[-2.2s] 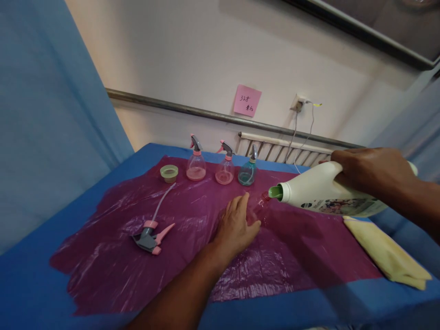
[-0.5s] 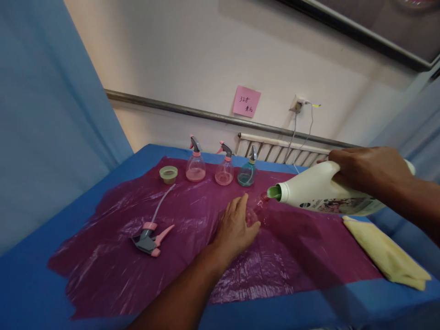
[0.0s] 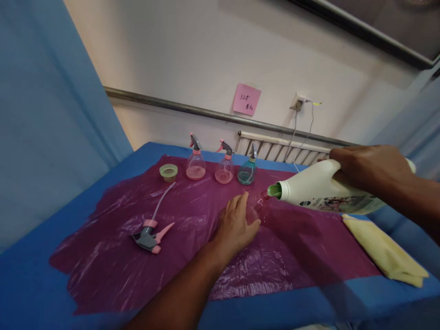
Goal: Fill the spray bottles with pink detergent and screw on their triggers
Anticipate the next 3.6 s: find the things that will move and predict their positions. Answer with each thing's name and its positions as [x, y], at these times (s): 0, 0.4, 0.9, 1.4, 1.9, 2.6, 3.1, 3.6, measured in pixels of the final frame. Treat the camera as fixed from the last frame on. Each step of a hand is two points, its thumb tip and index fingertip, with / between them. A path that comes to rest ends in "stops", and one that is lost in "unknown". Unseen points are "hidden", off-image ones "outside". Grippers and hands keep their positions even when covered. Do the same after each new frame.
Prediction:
white detergent jug with green spout: [330, 190] [330, 190] [330, 190] [331, 190] [319, 199] [323, 195] [326, 192] [326, 192]
clear pink spray bottle: [252, 211] [252, 211] [253, 211] [253, 211] [251, 211] [247, 209] [251, 215] [251, 220]
gray and pink spray trigger with tube: [148, 238] [148, 238] [148, 238] [148, 238] [148, 238] [148, 238] [148, 238] [142, 255]
left hand: [255, 221]/[248, 194] [255, 221]/[249, 194] [255, 221]/[249, 194] [255, 221]/[248, 194] [254, 220]/[246, 195] [253, 218]/[240, 194] [262, 225]/[241, 198] [262, 231]/[244, 200]
right hand: [336, 168]/[340, 168] [336, 168]/[339, 168] [336, 168]/[340, 167] [336, 169]/[339, 168] [329, 178]/[330, 178] unknown

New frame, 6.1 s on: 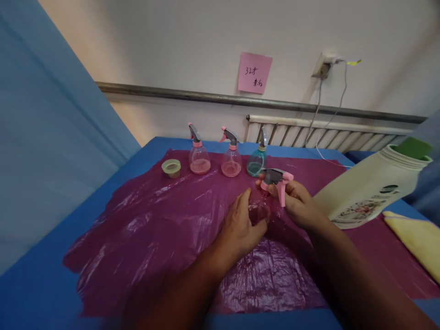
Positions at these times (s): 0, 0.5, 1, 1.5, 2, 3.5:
gray and pink spray trigger with tube: [275, 179] [274, 185] [263, 180] [263, 178] [265, 177] [269, 174]
right hand: [265, 191]/[257, 180] [267, 196]/[259, 186] [256, 191]/[263, 185] [255, 190]/[255, 183] [263, 190]/[258, 184] [257, 192]/[265, 185]

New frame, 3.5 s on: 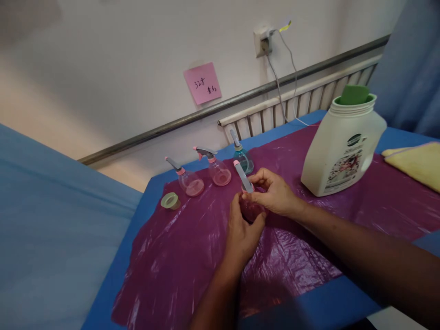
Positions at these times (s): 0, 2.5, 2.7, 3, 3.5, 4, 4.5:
left hand: [264, 212]/[247, 192] [259, 225]/[234, 193] [245, 218]/[226, 191] [234, 220]/[215, 189] [241, 228]/[219, 200] [243, 225]/[223, 195] [237, 225]/[220, 195]
right hand: [243, 196]/[250, 185] [253, 204]/[243, 190] [256, 206]/[244, 191] [264, 204]/[256, 174] [271, 207]/[276, 173] [272, 207]/[266, 171] [271, 205]/[264, 173]

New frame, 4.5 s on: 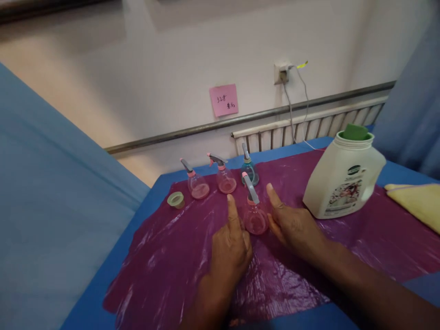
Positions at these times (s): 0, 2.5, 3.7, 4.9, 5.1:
left hand: [238, 232]/[228, 200] [283, 275]/[282, 246] [250, 198]/[229, 181] [249, 199]/[227, 184] [250, 199]/[228, 186]
right hand: [273, 218]/[270, 186] [254, 228]/[256, 194] [254, 225]/[253, 199] stops

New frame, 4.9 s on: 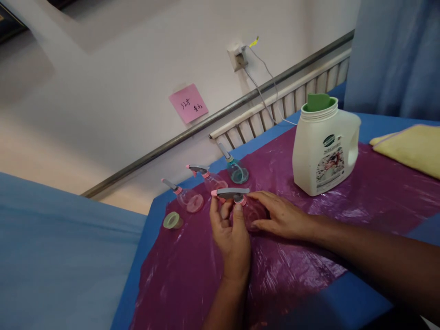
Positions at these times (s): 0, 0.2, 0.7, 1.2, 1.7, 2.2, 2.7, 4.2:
gray and pink spray trigger with tube: [231, 194] [231, 195] [231, 194] [231, 194] [230, 193] [230, 193] [202, 208] [185, 304]
left hand: [237, 203]/[213, 194] [239, 202]/[215, 195] [238, 202]/[218, 193] [242, 201]/[217, 192] [243, 199]/[218, 191] [242, 199]/[232, 197] [220, 203]/[207, 200] [188, 303]/[195, 281]

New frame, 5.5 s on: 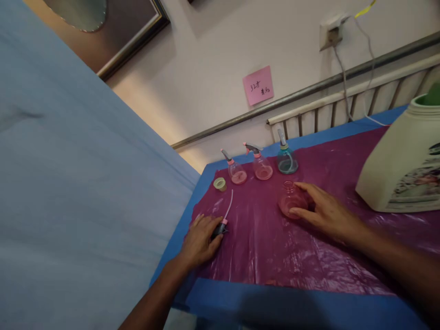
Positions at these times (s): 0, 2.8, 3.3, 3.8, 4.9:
white detergent jug with green spout: [404, 165] [404, 165] [395, 164] [386, 163] [377, 170]
clear pink spray bottle: [293, 202] [288, 192] [292, 194] [282, 191] [279, 194]
left hand: [220, 235]/[224, 221] [294, 199]/[272, 177] [298, 204]/[279, 181] [289, 198]/[270, 178] [286, 199]/[266, 179]
right hand: [293, 207]/[292, 185] outside unknown

